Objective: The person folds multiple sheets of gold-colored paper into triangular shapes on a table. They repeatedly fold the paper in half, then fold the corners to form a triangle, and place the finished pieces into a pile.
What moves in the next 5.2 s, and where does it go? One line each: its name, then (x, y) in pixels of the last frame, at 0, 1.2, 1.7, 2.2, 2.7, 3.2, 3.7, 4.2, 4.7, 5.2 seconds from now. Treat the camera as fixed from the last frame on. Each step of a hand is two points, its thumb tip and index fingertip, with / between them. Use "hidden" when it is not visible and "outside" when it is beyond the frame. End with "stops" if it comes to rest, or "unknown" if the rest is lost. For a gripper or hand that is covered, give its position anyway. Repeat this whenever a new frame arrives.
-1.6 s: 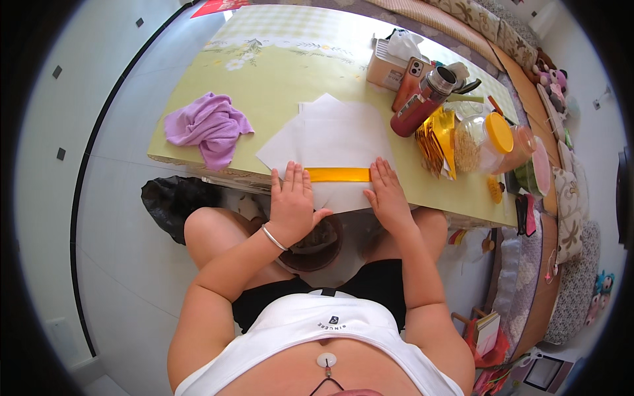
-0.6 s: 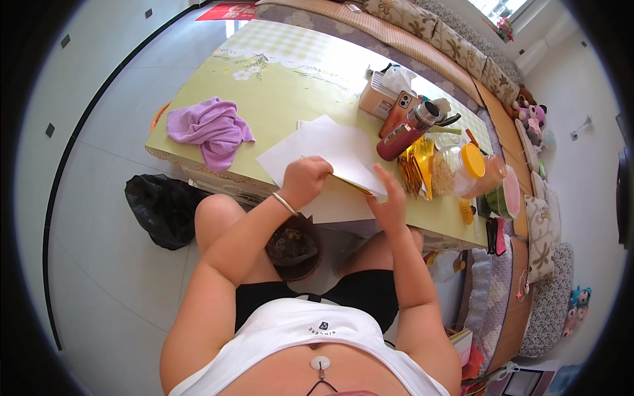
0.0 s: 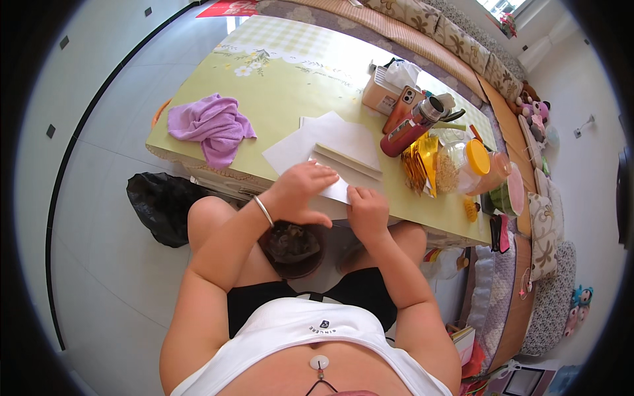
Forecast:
left hand: (329, 208)/(334, 177) (314, 171)/(311, 168) (322, 178)/(326, 166) (311, 175)/(308, 174) (315, 172)/(311, 171) (312, 157)/(298, 163) (336, 190)/(338, 165) (341, 208)/(341, 172) (333, 210)/(335, 171) (319, 180)/(319, 160)
right hand: (354, 200)/(351, 188) (357, 172)/(359, 173) (362, 173)/(362, 168) (362, 176)/(365, 175) (362, 176)/(362, 168) (361, 168)/(368, 173) (359, 168)/(366, 173) (361, 169)/(368, 171) (329, 202)/(344, 171) (365, 188)/(363, 181)

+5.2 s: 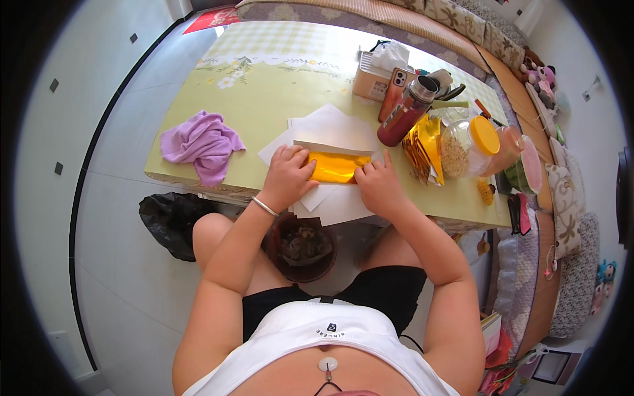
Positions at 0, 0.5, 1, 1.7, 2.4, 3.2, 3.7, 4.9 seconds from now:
gold foil paper sheet: (334, 164) (331, 154) (318, 153) (318, 149) (316, 152) (326, 163) (326, 169) (323, 173)
left hand: (316, 182)/(313, 162) (321, 172)/(322, 169) (325, 175)/(319, 175) (325, 167)/(317, 172) (288, 167)/(296, 154) (295, 177)/(304, 166) (307, 186)/(311, 180) (299, 170)/(296, 165)
right hand: (366, 184)/(363, 176) (360, 183)/(362, 182) (342, 175)/(347, 174) (316, 208)/(330, 167) (314, 210)/(312, 175) (324, 183)/(332, 175) (335, 189)/(337, 184) (327, 183)/(325, 167)

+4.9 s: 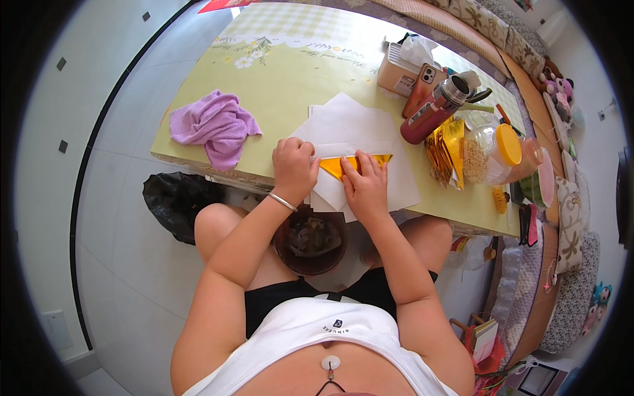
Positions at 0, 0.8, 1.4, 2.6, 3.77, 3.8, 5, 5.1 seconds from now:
gold foil paper sheet: (342, 164) (352, 167) (354, 170) (356, 172) (360, 170) (359, 169) (351, 144) (351, 145)
left hand: (317, 159)/(314, 154) (337, 164)/(334, 141) (345, 212)/(350, 172) (338, 185)/(343, 168) (343, 178)/(341, 166) (341, 174)/(340, 164) (313, 141)/(315, 138) (312, 139)/(315, 137)
right hand: (345, 176)/(344, 158) (378, 152)/(372, 125) (374, 181)/(378, 156) (377, 186)/(377, 162) (381, 174)/(381, 155) (383, 172)/(383, 154) (387, 162)/(384, 157) (387, 162)/(384, 157)

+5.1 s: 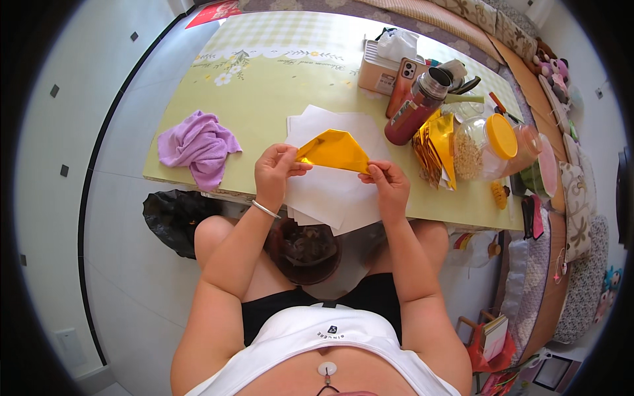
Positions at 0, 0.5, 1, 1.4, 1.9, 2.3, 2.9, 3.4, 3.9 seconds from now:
gold foil paper sheet: (334, 152) (333, 153) (337, 161) (334, 138) (426, 138) (440, 137) stops
gold foil paper sheet with white back: (335, 182) (335, 182) (335, 182) (335, 182) (335, 182) (335, 182) (328, 166) (341, 171) (340, 165)
left hand: (292, 151)/(295, 149) (293, 152)/(295, 142) (301, 162)/(300, 162) (304, 169)/(302, 167) (421, 161)/(417, 159) (429, 167)/(422, 172) (294, 216)/(292, 179) (290, 198)/(304, 183) (296, 168)/(292, 166)
right hand: (372, 167)/(369, 162) (370, 167)/(367, 163) (372, 172)/(369, 175) (365, 170)/(361, 169) (335, 185)/(332, 174) (331, 190)/(325, 175) (337, 212)/(329, 178) (369, 189)/(363, 185) (372, 178)/(376, 180)

